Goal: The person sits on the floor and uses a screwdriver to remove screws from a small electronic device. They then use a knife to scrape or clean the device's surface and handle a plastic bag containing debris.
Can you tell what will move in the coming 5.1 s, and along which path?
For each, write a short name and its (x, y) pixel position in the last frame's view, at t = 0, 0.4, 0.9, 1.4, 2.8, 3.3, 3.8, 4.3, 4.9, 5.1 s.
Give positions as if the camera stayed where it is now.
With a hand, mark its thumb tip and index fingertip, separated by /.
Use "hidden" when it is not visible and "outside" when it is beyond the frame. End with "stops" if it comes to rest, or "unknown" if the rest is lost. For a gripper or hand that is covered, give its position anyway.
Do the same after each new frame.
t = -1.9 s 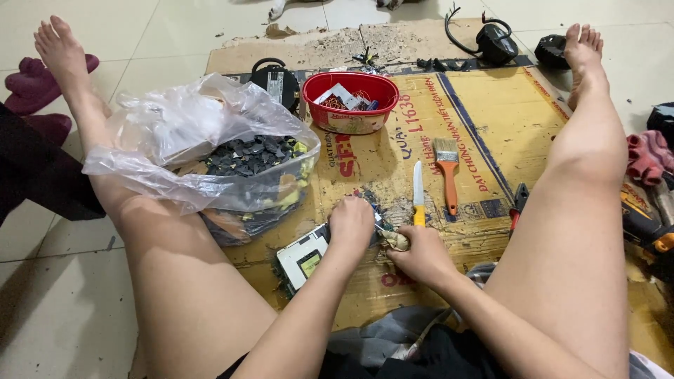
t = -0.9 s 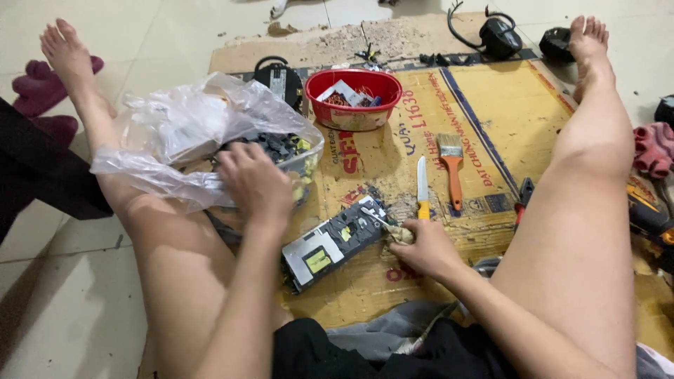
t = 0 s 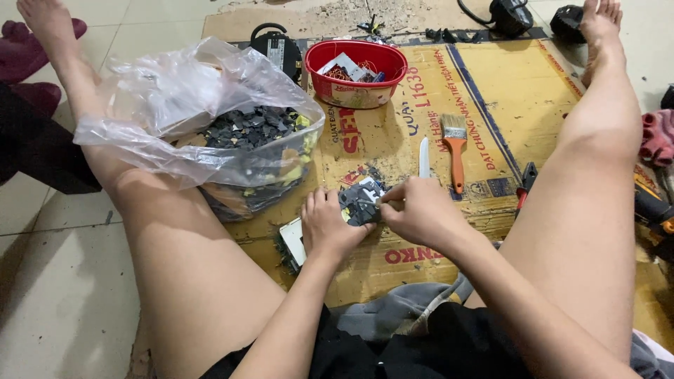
screwdriver with wrapped beige handle: (388, 206) (382, 202) hidden hidden (369, 227) (397, 218) (413, 212) (403, 205) hidden hidden
left hand: (369, 230)/(340, 199) (367, 232)/(340, 202) (366, 232)/(341, 202) (366, 231)/(342, 203) (347, 197)/(343, 197) (333, 195)/(332, 194) (235, 129)/(225, 104) (386, 227)/(344, 190) (373, 230)/(341, 200) (369, 230)/(341, 200)
right hand: (388, 210)/(383, 207) (383, 209)/(378, 206) (387, 215)/(382, 211) (375, 215)/(374, 211) (365, 234)/(365, 224) (385, 218)/(385, 206) (394, 210)/(394, 198) (396, 208)/(393, 206) (376, 197)/(378, 195) (385, 203)/(386, 200)

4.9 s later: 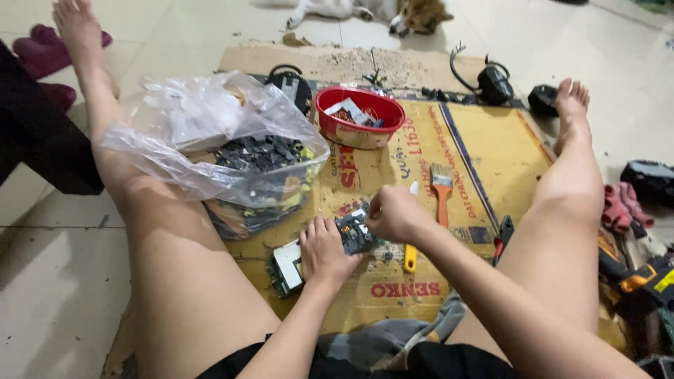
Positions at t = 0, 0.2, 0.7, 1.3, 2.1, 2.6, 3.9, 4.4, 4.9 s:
screwdriver with wrapped beige handle: hidden hidden hidden (385, 245) (395, 241) (450, 232) (467, 246) stops
yellow-handled knife: (412, 230) (412, 230) (412, 230) (412, 230) (412, 230) (412, 230) (384, 241) (384, 241) (369, 229)
left hand: (361, 256)/(333, 224) (357, 255)/(333, 224) (355, 253)/(331, 222) (364, 244)/(333, 218) (305, 146)/(300, 153) (378, 259)/(337, 221) (351, 265)/(324, 195) (353, 259)/(320, 206) (352, 258)/(318, 209)
right hand: (367, 224)/(369, 222) (375, 230)/(376, 228) (366, 233)/(369, 232) (370, 242)/(370, 237) (374, 242)/(376, 234) (441, 232)/(445, 228) (391, 246)/(388, 224) (387, 246)/(383, 223) (372, 236)/(367, 215)

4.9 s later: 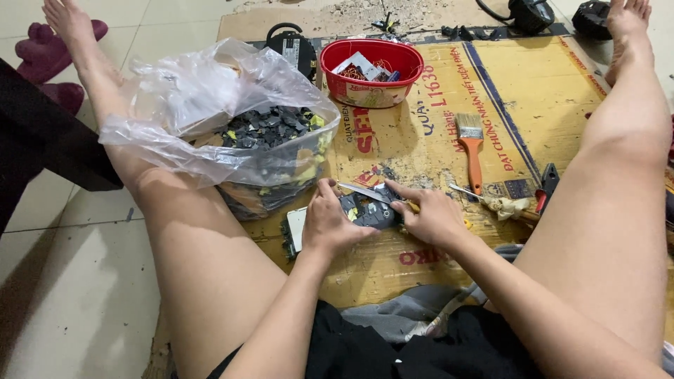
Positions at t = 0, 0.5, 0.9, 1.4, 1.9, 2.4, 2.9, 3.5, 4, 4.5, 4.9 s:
yellow-handled knife: (390, 200) (421, 177) (301, 108) (361, 121) (405, 208) (408, 212) (405, 203) (411, 202) (404, 181) (400, 194) (401, 189)
left hand: (376, 231)/(336, 184) (379, 232)/(337, 188) (379, 233)/(338, 189) (377, 233)/(346, 196) (376, 233)/(337, 189) (376, 233)/(338, 190) (378, 231)/(342, 189) (380, 235)/(341, 191) (396, 228)/(365, 156) (388, 232)/(369, 177) (395, 236)/(373, 173)
right hand: (395, 206)/(388, 185) (414, 180)/(409, 171) (302, 117)/(294, 107) (353, 121)/(343, 117) (414, 216)/(407, 191) (413, 216)/(404, 185) (407, 208)/(397, 181) (417, 206)/(406, 182) (407, 182)/(418, 198) (401, 194)/(414, 214) (403, 187)/(416, 208)

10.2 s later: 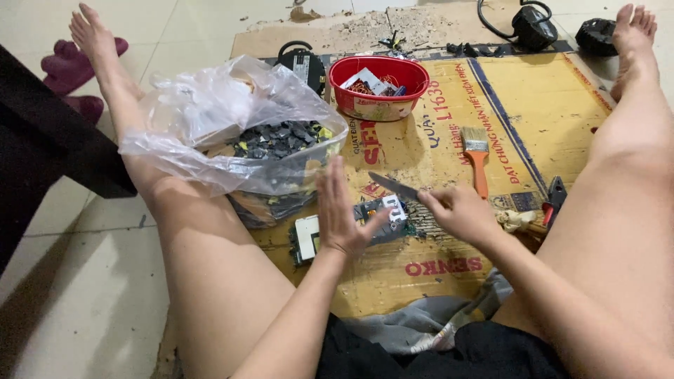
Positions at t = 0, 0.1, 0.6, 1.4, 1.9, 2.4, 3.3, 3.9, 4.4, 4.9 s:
yellow-handled knife: (418, 196) (414, 202) (434, 211) (445, 205) (436, 223) (422, 211) (446, 214) (405, 205) stops
left hand: (397, 209)/(344, 153) (366, 183)/(316, 145) (348, 191)/(339, 182) (389, 233)/(355, 202) (391, 225)/(355, 194) (385, 219)/(346, 193) (375, 232)/(352, 199) (386, 237)/(342, 184) (380, 236)/(341, 189) (379, 237)/(339, 188)
right hand: (425, 198)/(429, 217) (414, 209)/(418, 224) (430, 213)/(434, 227) (444, 208)/(446, 222) (427, 228)/(416, 216) (431, 217)/(421, 217) (433, 211)/(428, 217) (408, 212)/(399, 194) stops

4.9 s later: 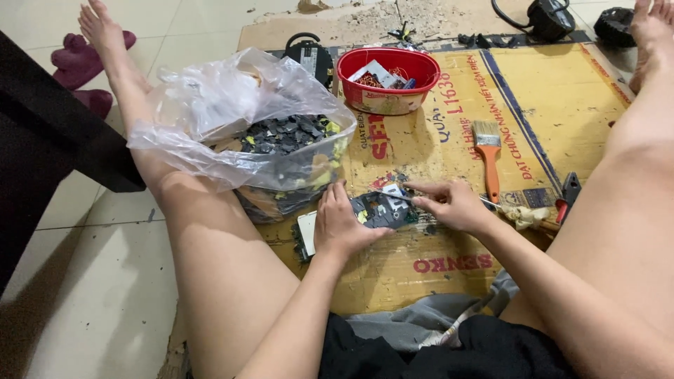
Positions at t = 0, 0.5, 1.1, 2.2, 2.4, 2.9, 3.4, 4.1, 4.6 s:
yellow-handled knife: (413, 200) (410, 201) (419, 195) (412, 197) (409, 201) (405, 205) (404, 205) (439, 185) (408, 206)
left hand: (387, 232)/(346, 182) (387, 231)/(347, 183) (388, 230)/(349, 184) (395, 233)/(376, 169) (391, 235)/(370, 177) (386, 232)/(368, 184) (384, 234)/(367, 185) (390, 231)/(360, 154) (389, 233)/(373, 181)
right hand: (414, 205)/(406, 187) (409, 204)/(402, 188) (416, 195)/(411, 176) (413, 196)/(429, 217) (410, 200)/(426, 218) (407, 203)/(425, 223) (404, 202)/(421, 230) (420, 198)/(435, 201) (405, 205)/(428, 231)

